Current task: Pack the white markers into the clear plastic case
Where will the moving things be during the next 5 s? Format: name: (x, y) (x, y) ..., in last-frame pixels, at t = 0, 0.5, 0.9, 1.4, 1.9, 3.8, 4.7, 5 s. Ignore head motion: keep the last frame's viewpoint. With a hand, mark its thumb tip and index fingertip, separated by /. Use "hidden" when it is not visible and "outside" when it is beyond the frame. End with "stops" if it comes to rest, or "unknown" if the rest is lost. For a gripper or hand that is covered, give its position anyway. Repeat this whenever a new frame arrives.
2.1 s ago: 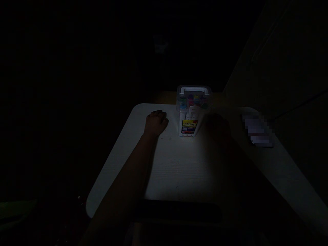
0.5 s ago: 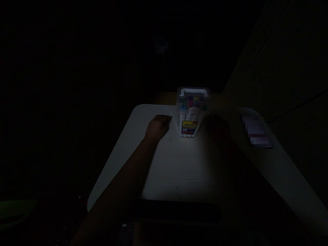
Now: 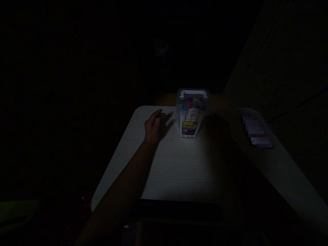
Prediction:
left hand: (159, 119)/(162, 111) (183, 140)/(170, 109) (189, 136)/(182, 112) (191, 137)/(181, 108) (188, 132)/(175, 105) stops
right hand: (206, 122)/(210, 117) (209, 121)/(209, 118) (205, 123)/(210, 117) (204, 122)/(209, 116) (216, 112)/(217, 98) (192, 106)/(187, 103) (192, 110)/(189, 111) (190, 113)/(187, 114)

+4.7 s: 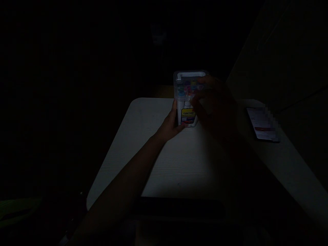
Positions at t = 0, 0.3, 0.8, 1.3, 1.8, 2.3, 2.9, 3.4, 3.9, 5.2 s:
clear plastic marker case: (189, 101) (189, 101) (191, 104) (192, 104) (192, 104) (194, 107) (194, 108) (194, 110) stops
left hand: (189, 126)/(176, 97) (189, 126)/(176, 98) (189, 129)/(177, 100) (189, 131)/(177, 100) (189, 131)/(178, 100) (188, 132)/(179, 103) (189, 133)/(181, 104) (189, 133)/(180, 104) (189, 134)/(185, 109) (190, 134)/(184, 107)
right hand: (195, 99)/(190, 101) (192, 104)/(188, 105) (202, 101)/(194, 93) (207, 98)/(205, 75) (209, 96)/(206, 71) (211, 90)/(206, 75) (215, 90)/(216, 68) (220, 87)/(221, 62) (232, 81)/(238, 56) (226, 79)/(229, 52)

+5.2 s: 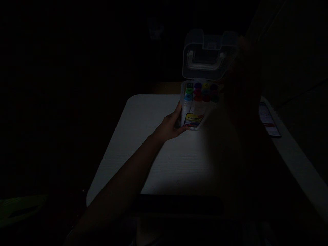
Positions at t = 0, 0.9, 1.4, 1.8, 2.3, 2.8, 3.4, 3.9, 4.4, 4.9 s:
left hand: (190, 130)/(185, 103) (190, 130)/(184, 103) (191, 130)/(181, 99) (191, 130)/(180, 98) (191, 129)/(181, 98) (191, 129)/(181, 98) (192, 130)/(182, 97) (191, 130)/(183, 97) (189, 129)/(182, 99) (184, 121)/(182, 99)
right hand: (230, 70)/(234, 41) (204, 87)/(206, 66) unknown

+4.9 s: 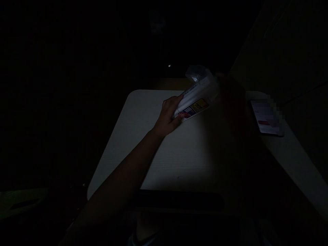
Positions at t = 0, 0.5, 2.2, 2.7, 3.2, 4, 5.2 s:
clear plastic marker case: (197, 98) (194, 103) (189, 106) (189, 107) stops
left hand: (185, 117)/(184, 95) (185, 115)/(181, 99) (180, 115)/(173, 97) (170, 102)/(171, 97) stops
right hand: (221, 78)/(211, 76) (217, 93)/(209, 91) (204, 105)/(202, 99) (203, 110)/(203, 101) (204, 109)/(205, 103) (208, 108)/(206, 106) unknown

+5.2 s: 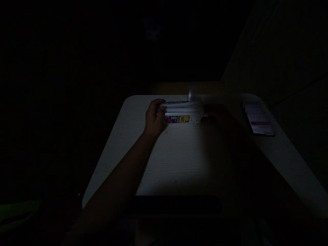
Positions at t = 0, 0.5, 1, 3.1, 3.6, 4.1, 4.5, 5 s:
bunch of white markers: hidden (197, 111) (198, 111) hidden hidden (220, 109) (217, 111) (228, 109)

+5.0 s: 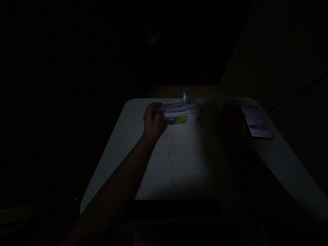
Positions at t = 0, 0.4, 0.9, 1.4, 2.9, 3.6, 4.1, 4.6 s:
bunch of white markers: hidden hidden hidden (184, 113) (191, 111) (191, 111) (190, 111) (204, 110)
right hand: (223, 113)/(221, 105) (199, 114)/(194, 106) (198, 111)/(193, 108) (198, 112)/(194, 109) (208, 108)/(206, 105) (202, 117)/(200, 105) (200, 117)/(198, 107) (214, 112)/(213, 107)

